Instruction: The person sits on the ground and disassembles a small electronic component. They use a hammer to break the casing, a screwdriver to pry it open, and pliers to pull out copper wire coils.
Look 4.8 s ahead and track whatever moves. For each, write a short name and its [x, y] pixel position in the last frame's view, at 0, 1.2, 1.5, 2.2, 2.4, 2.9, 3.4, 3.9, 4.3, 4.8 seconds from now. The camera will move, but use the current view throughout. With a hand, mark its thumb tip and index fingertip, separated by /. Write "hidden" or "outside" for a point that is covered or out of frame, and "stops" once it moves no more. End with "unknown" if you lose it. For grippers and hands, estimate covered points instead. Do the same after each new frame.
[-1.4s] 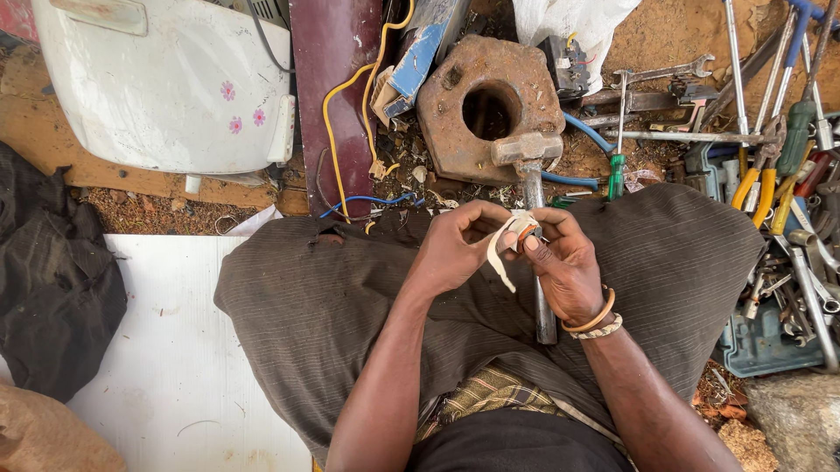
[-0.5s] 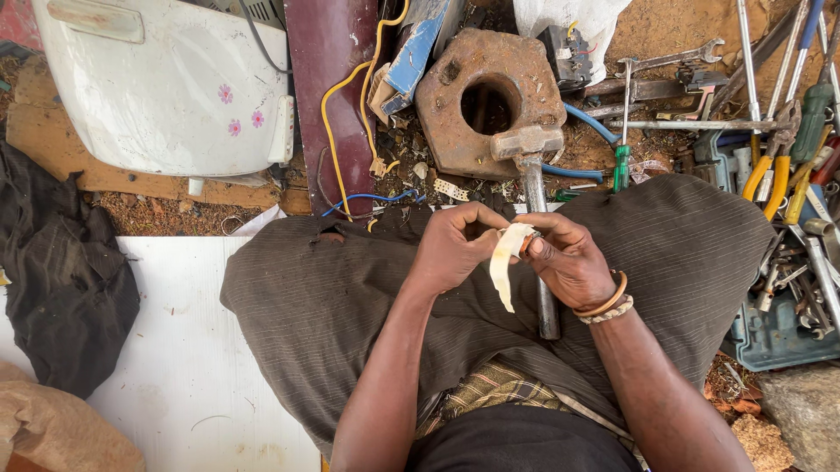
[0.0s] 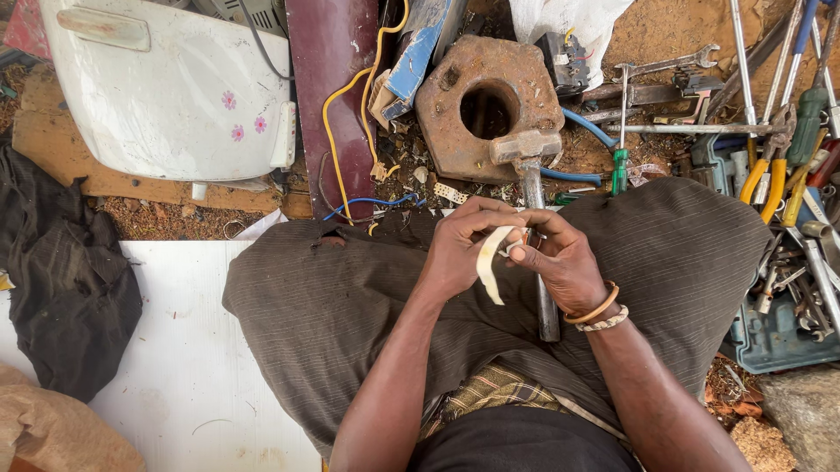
small orange copper coil component: [522, 241] [493, 252] [504, 244] [473, 277] [474, 291] [485, 252] [461, 255] [451, 159] [468, 154] [472, 153]
white cloth tape strip: [487, 256] [425, 208] [428, 203] [326, 239] [202, 321] hidden hidden hidden hidden hidden
left hand: [520, 235]/[525, 216] [442, 194]/[445, 199] [436, 200]/[444, 198] [328, 219]/[339, 217] [195, 268]/[212, 264] outside [348, 340]/[320, 306] [452, 169]/[445, 140] [465, 171]/[458, 141] [464, 166]/[453, 134]
right hand: [518, 251]/[516, 218] [488, 275]/[484, 232] [500, 257]/[499, 219] [474, 281]/[460, 263] [470, 310]/[463, 280] [494, 266]/[477, 227] [475, 271]/[476, 225] [546, 220]/[556, 193] [556, 224]/[551, 204] [537, 210]/[547, 170]

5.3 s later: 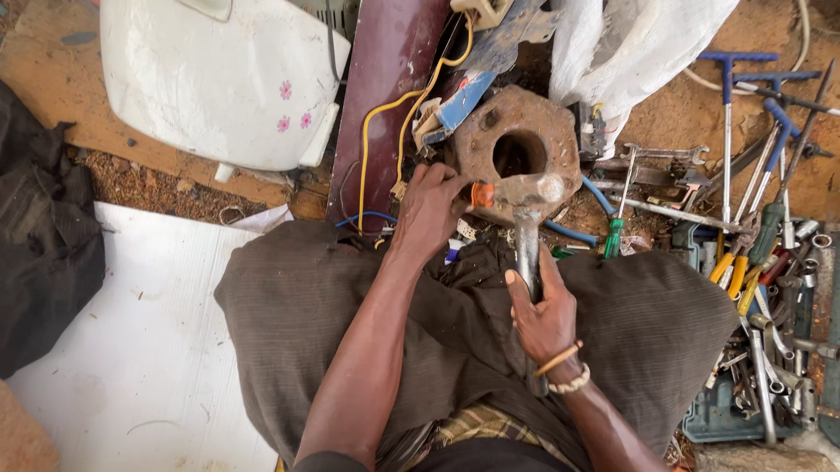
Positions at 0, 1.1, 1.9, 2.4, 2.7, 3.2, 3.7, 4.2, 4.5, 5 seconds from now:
small orange copper coil component: [482, 195] [499, 193] [497, 192] [494, 193] [496, 193] [495, 191] [496, 196] [497, 197] [499, 196] [539, 244]
steel hammer: [528, 243] [565, 238] [578, 250] [570, 234] [543, 234] [588, 249] [600, 235] [563, 240] [559, 248] [557, 220]
left hand: [466, 211]/[471, 178] [494, 208]/[492, 174] [501, 209]/[501, 169] [501, 214]/[488, 144] [503, 219]/[492, 149] [497, 208]/[497, 172] [506, 216]/[487, 144] [502, 219]/[493, 178] [510, 218]/[505, 182] [524, 257]/[523, 219]
right hand: [510, 274]/[540, 239] [550, 269]/[581, 227] [560, 290]/[592, 249] [552, 279]/[590, 233] [531, 269]/[562, 229] [564, 290]/[600, 245] [572, 279]/[611, 235] [556, 270]/[566, 237] [550, 261]/[573, 230] [554, 250]/[548, 227]

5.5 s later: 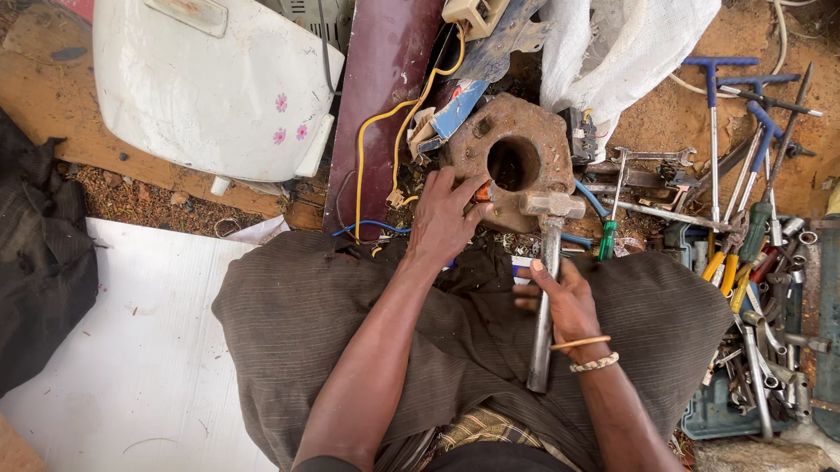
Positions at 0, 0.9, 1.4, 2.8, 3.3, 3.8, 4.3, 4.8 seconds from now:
small orange copper coil component: [482, 193] [485, 198] [487, 197] [487, 197] [474, 195] [494, 214] [409, 165] [311, 174]
steel hammer: [550, 258] [661, 234] [569, 249] [567, 248] [547, 243] [541, 268] [541, 284] [541, 284]
left hand: [488, 209]/[482, 175] [479, 217]/[470, 189] [486, 215]/[471, 186] [483, 216]/[480, 198] [478, 213]/[469, 158] [477, 211]/[477, 200] [394, 169]/[400, 151] [294, 164]/[310, 160]
right hand: [540, 263]/[543, 253] [616, 285]/[662, 233] [557, 276]/[572, 240] [554, 277]/[576, 237] [533, 265]/[546, 230] [534, 265]/[546, 242] [452, 307]/[453, 300] [567, 292]/[567, 279]

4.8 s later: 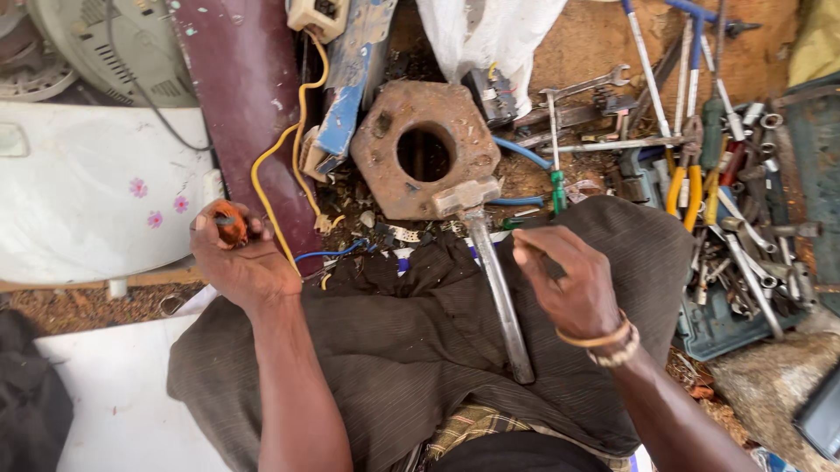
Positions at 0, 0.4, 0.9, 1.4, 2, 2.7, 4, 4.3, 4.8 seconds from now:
small orange copper coil component: [228, 223] [289, 202] [339, 216] [377, 208] [423, 231] [439, 254] [448, 237] [444, 235] [436, 220]
yellow-handled pliers: [688, 170] [688, 170] [679, 175] [614, 182] [499, 194] [492, 194] [522, 260] [504, 262] [533, 273]
left hand: [205, 220]/[223, 209] [273, 204]/[276, 182] [313, 213]/[327, 199] [353, 212]/[370, 184] [405, 223]/[416, 202] [428, 254]/[437, 227] [430, 229]/[454, 212] [437, 233]/[455, 212] [425, 225]/[442, 195]
right hand: [522, 258]/[520, 245] outside [640, 190]/[699, 162] [723, 239]/[727, 211] [463, 234]/[476, 200] [452, 233]/[466, 192] [469, 272]/[502, 240] [460, 269]/[486, 239] [516, 304]/[505, 262]

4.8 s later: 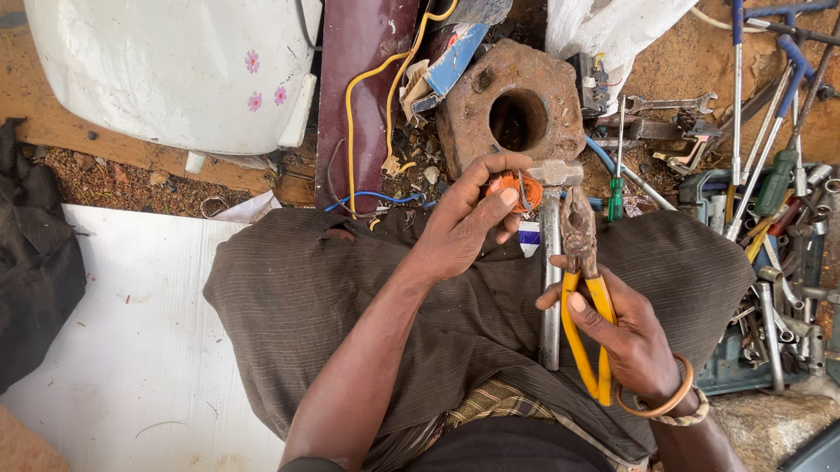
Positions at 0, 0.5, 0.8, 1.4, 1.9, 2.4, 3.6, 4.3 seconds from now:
small orange copper coil component: [516, 191] [515, 185] [517, 191] [513, 199] [512, 211] [505, 210] [518, 219] [530, 221]
yellow-handled pliers: [581, 271] [601, 239] [605, 232] [610, 235] [579, 265] [571, 276] [611, 252] [622, 245]
left hand: [508, 192]/[526, 169] [520, 196]/[525, 156] [527, 205]/[533, 166] [523, 207]/[533, 176] [531, 215]/[536, 196] [515, 215]/[517, 192] [534, 233]/[536, 206] [538, 241]/[544, 204]
right hand: [569, 295]/[561, 253] [602, 256]/[605, 207] [633, 256]/[607, 204] [637, 254]/[611, 215] [559, 285]/[573, 278] [566, 291]/[549, 268] [596, 260]/[605, 229] [632, 263]/[611, 226]

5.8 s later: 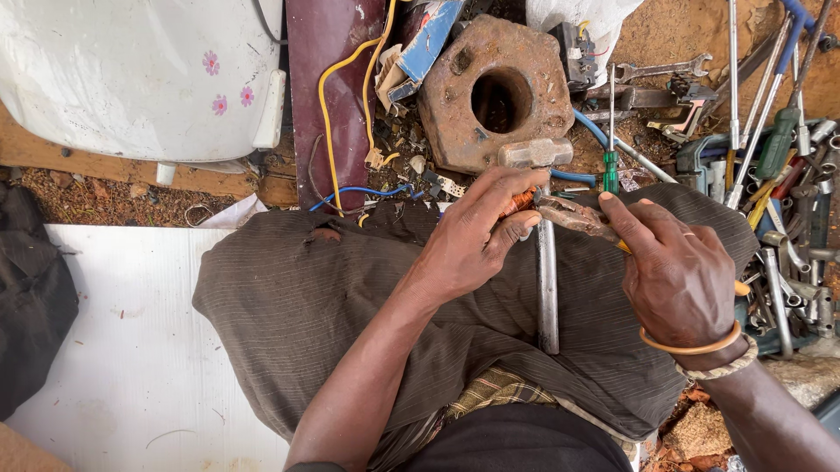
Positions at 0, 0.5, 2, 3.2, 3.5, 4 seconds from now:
small orange copper coil component: [522, 199] [525, 205] [534, 217] [529, 221] [525, 213] [517, 205]
yellow-handled pliers: [606, 229] [603, 240] [604, 209] [611, 205] [605, 227] [607, 248]
left hand: [538, 223]/[546, 173] [540, 227]/[549, 171] [528, 214]/[531, 201] [533, 232]/[540, 199] [531, 220]/[540, 195] [530, 217]/[530, 187]
right hand: [632, 240]/[608, 198] [579, 259]/[597, 231] [537, 230]/[562, 211] [554, 223]/[577, 207] [592, 248]/[582, 215] [617, 276]/[613, 227]

